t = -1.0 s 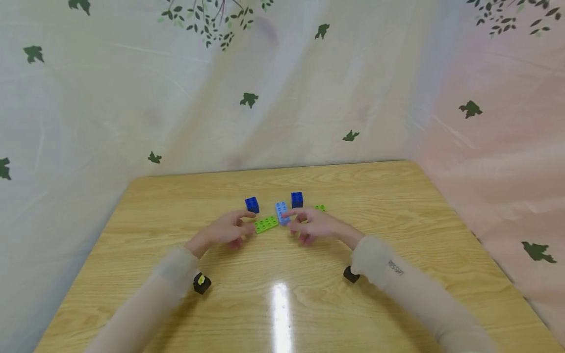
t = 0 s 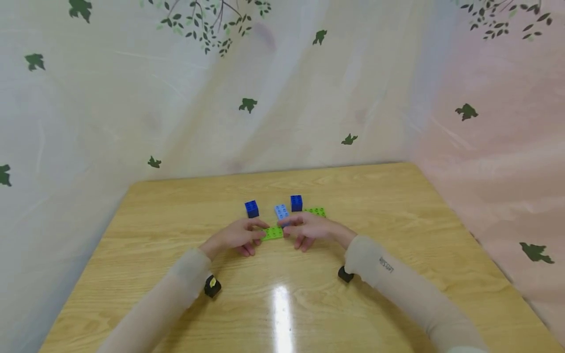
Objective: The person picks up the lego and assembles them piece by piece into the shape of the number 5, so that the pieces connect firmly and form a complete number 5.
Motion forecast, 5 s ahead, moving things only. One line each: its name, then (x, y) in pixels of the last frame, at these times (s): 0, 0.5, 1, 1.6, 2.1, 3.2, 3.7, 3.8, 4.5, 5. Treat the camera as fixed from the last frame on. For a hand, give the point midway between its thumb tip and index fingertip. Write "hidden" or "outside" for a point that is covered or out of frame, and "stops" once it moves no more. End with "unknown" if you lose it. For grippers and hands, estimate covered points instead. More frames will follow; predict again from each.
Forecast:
lime green flat lego plate: (272, 233) (282, 240) stops
dark blue square lego brick: (297, 203) (297, 203) (297, 203) (297, 203) (297, 203) (295, 205) (295, 205) (295, 207) (295, 221) (293, 231)
left hand: (269, 231) (276, 234) stops
right hand: (282, 228) (290, 238) (292, 240) (292, 239) (300, 204) (297, 203) (295, 204) (296, 205) (297, 219) (293, 229)

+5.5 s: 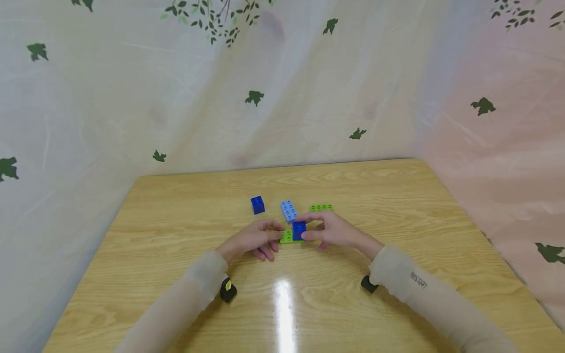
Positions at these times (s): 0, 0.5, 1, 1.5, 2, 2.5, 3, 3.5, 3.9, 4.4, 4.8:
left hand: (285, 233) (285, 234) (285, 234) (286, 233) (287, 228) (292, 205) (291, 207) (288, 215) (285, 219) stops

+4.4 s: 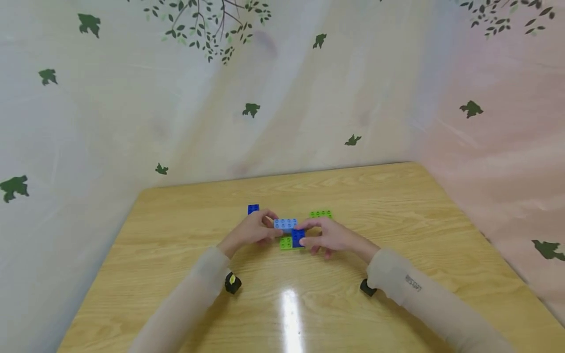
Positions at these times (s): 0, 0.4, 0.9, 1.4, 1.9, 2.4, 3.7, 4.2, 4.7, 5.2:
right hand: (299, 235) (298, 235) (300, 233) (299, 226) (298, 223) (299, 226) stops

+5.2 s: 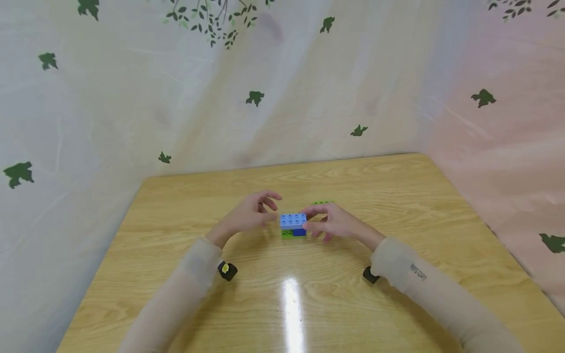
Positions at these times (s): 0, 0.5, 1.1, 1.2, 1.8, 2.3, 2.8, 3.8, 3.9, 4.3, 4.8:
dark blue square lego brick: (256, 201) (256, 201) (256, 201) (256, 202) (266, 207) (271, 210) (275, 203) (284, 212) stops
left hand: (281, 209) (265, 187) (259, 194) (260, 197) (266, 202) (273, 206) (274, 199) (285, 208) (286, 208) (286, 211) (288, 213)

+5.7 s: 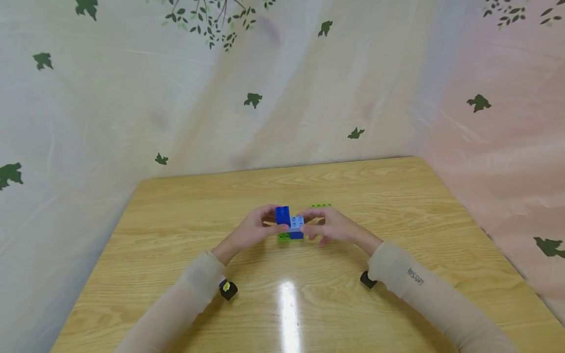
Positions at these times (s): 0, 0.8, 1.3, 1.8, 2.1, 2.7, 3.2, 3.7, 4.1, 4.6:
right hand: (300, 223) (300, 223) (300, 222) (299, 223) (300, 223) (306, 214) (329, 202) (326, 208) stops

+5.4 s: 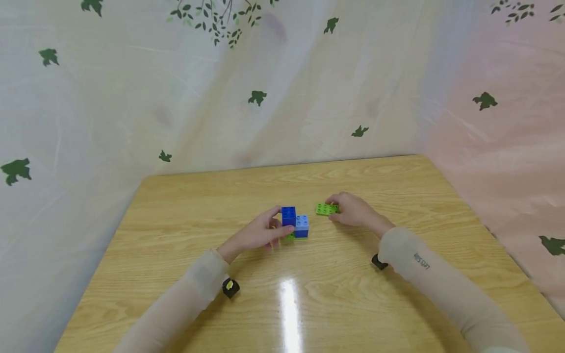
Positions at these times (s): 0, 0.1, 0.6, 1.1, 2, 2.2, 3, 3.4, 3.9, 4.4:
lime green flat lego plate: (328, 209) (328, 209) (324, 207) (313, 199) (296, 206) (295, 206) (298, 211) stops
right hand: (328, 210) (328, 210) (325, 209) (314, 200) (299, 206) (298, 206) (298, 212) stops

